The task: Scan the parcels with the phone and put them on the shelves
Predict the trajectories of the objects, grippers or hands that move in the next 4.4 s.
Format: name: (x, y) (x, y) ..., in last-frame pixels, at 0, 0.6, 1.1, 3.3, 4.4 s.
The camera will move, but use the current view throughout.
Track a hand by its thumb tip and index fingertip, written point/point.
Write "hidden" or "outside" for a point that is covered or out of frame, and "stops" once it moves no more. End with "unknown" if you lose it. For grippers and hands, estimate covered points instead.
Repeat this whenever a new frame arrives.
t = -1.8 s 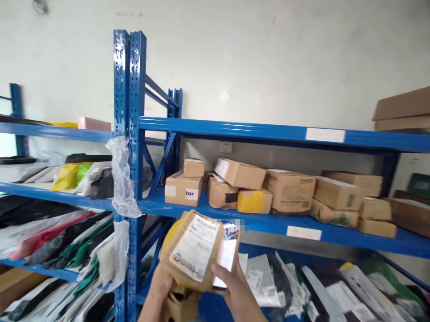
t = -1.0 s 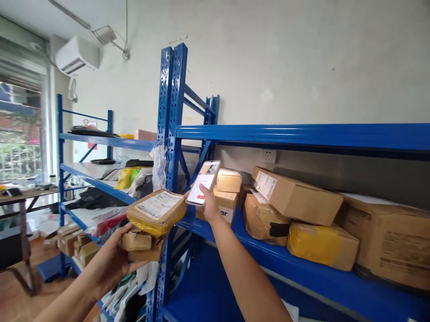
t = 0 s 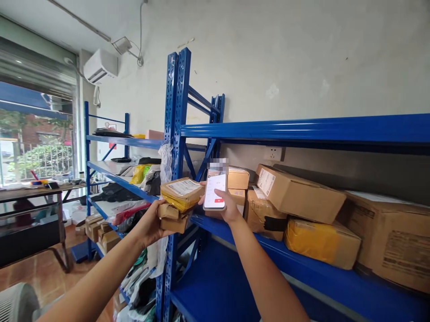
stack of brown and yellow-taped parcels: (180, 202) (188, 196) (194, 191) hidden hidden
smartphone: (216, 188) (214, 173) (223, 194) hidden hidden
right hand: (216, 191)/(204, 186) (212, 172)/(204, 174) (226, 197)/(211, 191) unknown

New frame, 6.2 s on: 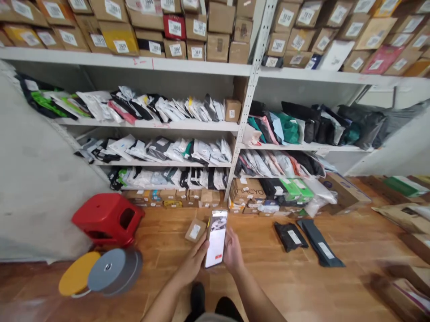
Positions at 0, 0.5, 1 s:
smartphone: (216, 238) (211, 188) (226, 165)
left hand: (208, 240)/(211, 229) (204, 183)/(210, 187) (195, 136)/(195, 137)
right hand: (228, 226)/(218, 229) (222, 183)/(213, 183) (232, 159)/(230, 162)

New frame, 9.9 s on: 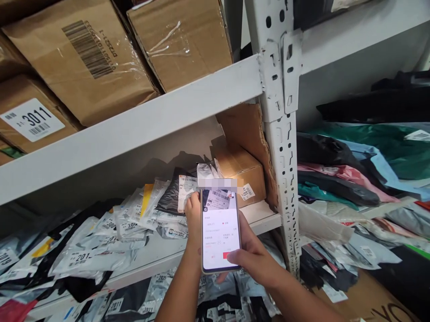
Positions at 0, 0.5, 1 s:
smartphone: (220, 228) (226, 232) (256, 236)
right hand: (225, 259)/(223, 211) (231, 263)/(229, 214) (261, 262)/(262, 214)

